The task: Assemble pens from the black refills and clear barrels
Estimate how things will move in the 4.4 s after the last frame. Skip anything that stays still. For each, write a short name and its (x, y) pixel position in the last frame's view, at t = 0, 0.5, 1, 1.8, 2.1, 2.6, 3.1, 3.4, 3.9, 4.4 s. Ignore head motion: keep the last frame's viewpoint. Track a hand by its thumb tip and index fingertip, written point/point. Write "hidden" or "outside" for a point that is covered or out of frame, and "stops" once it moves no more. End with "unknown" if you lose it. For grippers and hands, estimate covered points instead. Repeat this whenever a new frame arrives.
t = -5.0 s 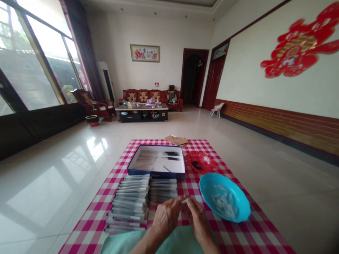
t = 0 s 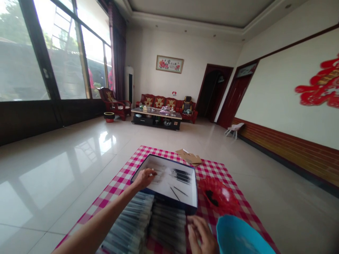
clear pen barrel: (155, 173) (155, 174) (158, 187) (182, 226) (187, 237) (187, 226) (186, 225) (184, 224) (187, 226) (185, 237)
black pen refill: (175, 193) (175, 188) (176, 182) (200, 214) (202, 224) hidden hidden hidden hidden hidden
small black pen end plug: hidden hidden hidden hidden hidden hidden hidden hidden (197, 221) (194, 233)
left hand: (153, 177)/(157, 175) (152, 184)/(157, 171) (160, 188)/(164, 186) (181, 231)/(189, 227) (187, 244)/(193, 248) (193, 229)/(195, 220) (192, 227)/(195, 223) (190, 225)/(193, 219) (192, 228)/(196, 224) (195, 240)/(199, 241)

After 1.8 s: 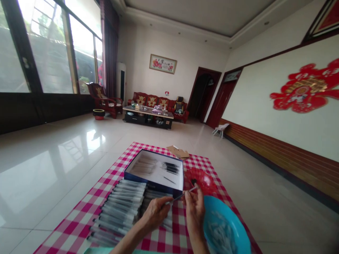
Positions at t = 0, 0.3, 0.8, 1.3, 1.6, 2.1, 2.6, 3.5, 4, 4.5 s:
clear pen barrel: (169, 203) (173, 210) (174, 203) (173, 203) (171, 202) (173, 202) (171, 209) (170, 212) (170, 214) (169, 217)
black pen refill: (184, 193) (186, 201) hidden hidden hidden hidden hidden hidden hidden hidden
small black pen end plug: hidden hidden hidden hidden hidden (182, 198) (179, 206) (177, 210) (177, 212) (176, 215)
left hand: (168, 206)/(175, 204) (173, 215)/(178, 218) (178, 203)/(180, 199) (177, 203)/(181, 201) (176, 201)/(179, 199) (178, 202)/(181, 201) (179, 209)/(182, 211) (173, 211)/(173, 216) (174, 213)/(171, 222) (171, 214)/(169, 222)
right hand: (188, 191)/(195, 183) (189, 196)/(193, 188) (193, 193)/(189, 188) (197, 180)/(198, 178) (195, 179)/(196, 179) (186, 195)/(183, 192) (182, 206)/(180, 201) (179, 211)/(177, 209) (180, 211)/(177, 216) (181, 212)/(177, 217)

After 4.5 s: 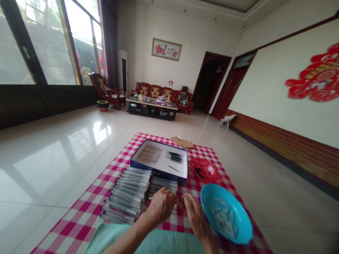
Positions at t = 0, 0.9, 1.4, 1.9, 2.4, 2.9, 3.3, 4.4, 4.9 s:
clear pen barrel: (174, 201) (175, 202) (176, 203) (177, 204) (177, 203) (173, 185) (175, 191) (187, 206) (184, 208)
left hand: (176, 198)/(174, 205) (179, 201)/(177, 208) (180, 204)/(179, 209) (181, 205)/(179, 211) (180, 205)/(180, 208) (178, 190)/(178, 187) (178, 193)/(177, 197) (187, 209)/(190, 209) (185, 209)/(183, 220)
right hand: (185, 197)/(182, 201) (186, 202)/(182, 204) (186, 202)/(182, 210) (187, 204)/(184, 213) (185, 202)/(184, 213) (176, 200)/(168, 213) (211, 198)/(207, 197) (197, 198)/(195, 196) (193, 200)/(189, 194)

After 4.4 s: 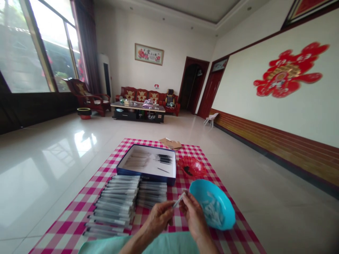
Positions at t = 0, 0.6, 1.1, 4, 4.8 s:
translucent pen cap: (182, 197) (178, 199) (174, 202) hidden hidden
clear pen barrel: hidden hidden hidden (166, 190) (165, 202)
left hand: (175, 208)/(179, 207) (173, 208)/(172, 220) (166, 211)/(172, 209) (161, 182)/(160, 181) (164, 203)/(168, 199)
right hand: (183, 195)/(182, 193) (179, 198)/(177, 193) (175, 201)/(173, 198) (177, 206)/(176, 199) (172, 186)/(171, 184)

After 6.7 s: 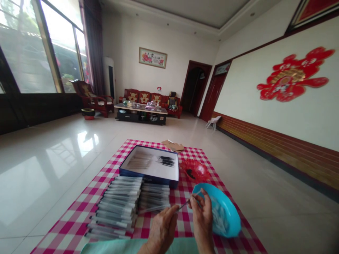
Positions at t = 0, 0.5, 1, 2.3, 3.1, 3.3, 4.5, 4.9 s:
clear pen barrel: (174, 212) (172, 206) (169, 202) (172, 206) (169, 210) (169, 209) (164, 214) (164, 215)
small black pen end plug: hidden hidden hidden (178, 203) (176, 208) (176, 207) (177, 213) hidden
left hand: (175, 215)/(180, 207) (174, 207)/(179, 199) (170, 205)/(175, 196) (174, 209)/(180, 201) (172, 209)/(173, 214) (172, 209)/(173, 214) (173, 214)/(173, 220) (174, 215)/(172, 224)
right hand: (194, 196)/(201, 188) (180, 204)/(177, 200) (197, 172)/(194, 172) (180, 202)/(177, 198) (177, 208)/(175, 208) (177, 208)/(176, 210) (179, 212)/(177, 218) (178, 210)/(179, 222)

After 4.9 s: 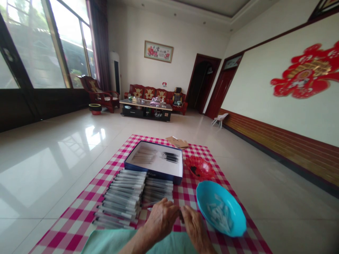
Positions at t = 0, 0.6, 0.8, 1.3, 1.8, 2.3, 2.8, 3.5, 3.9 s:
clear pen barrel: (167, 210) (167, 196) (168, 195) (174, 197) (178, 203) (185, 211) (185, 216) (180, 214) (176, 211)
translucent pen cap: hidden hidden hidden hidden hidden (195, 205) (192, 208) (187, 208) (182, 209)
left hand: (177, 211)/(175, 219) (172, 195)/(171, 207) (173, 196)/(174, 202) (175, 206)/(178, 201) (180, 207)/(181, 211) (184, 215)/(188, 214) (184, 217)/(187, 225) (181, 215)/(180, 228) (171, 217)/(176, 215)
right hand: (182, 206)/(183, 218) (184, 203)/(181, 219) (181, 204)/(176, 221) (212, 201)/(207, 197) (215, 199)/(211, 199) (199, 199)/(195, 201) (196, 203)/(189, 201) (190, 203)/(188, 200) (188, 203)/(186, 201)

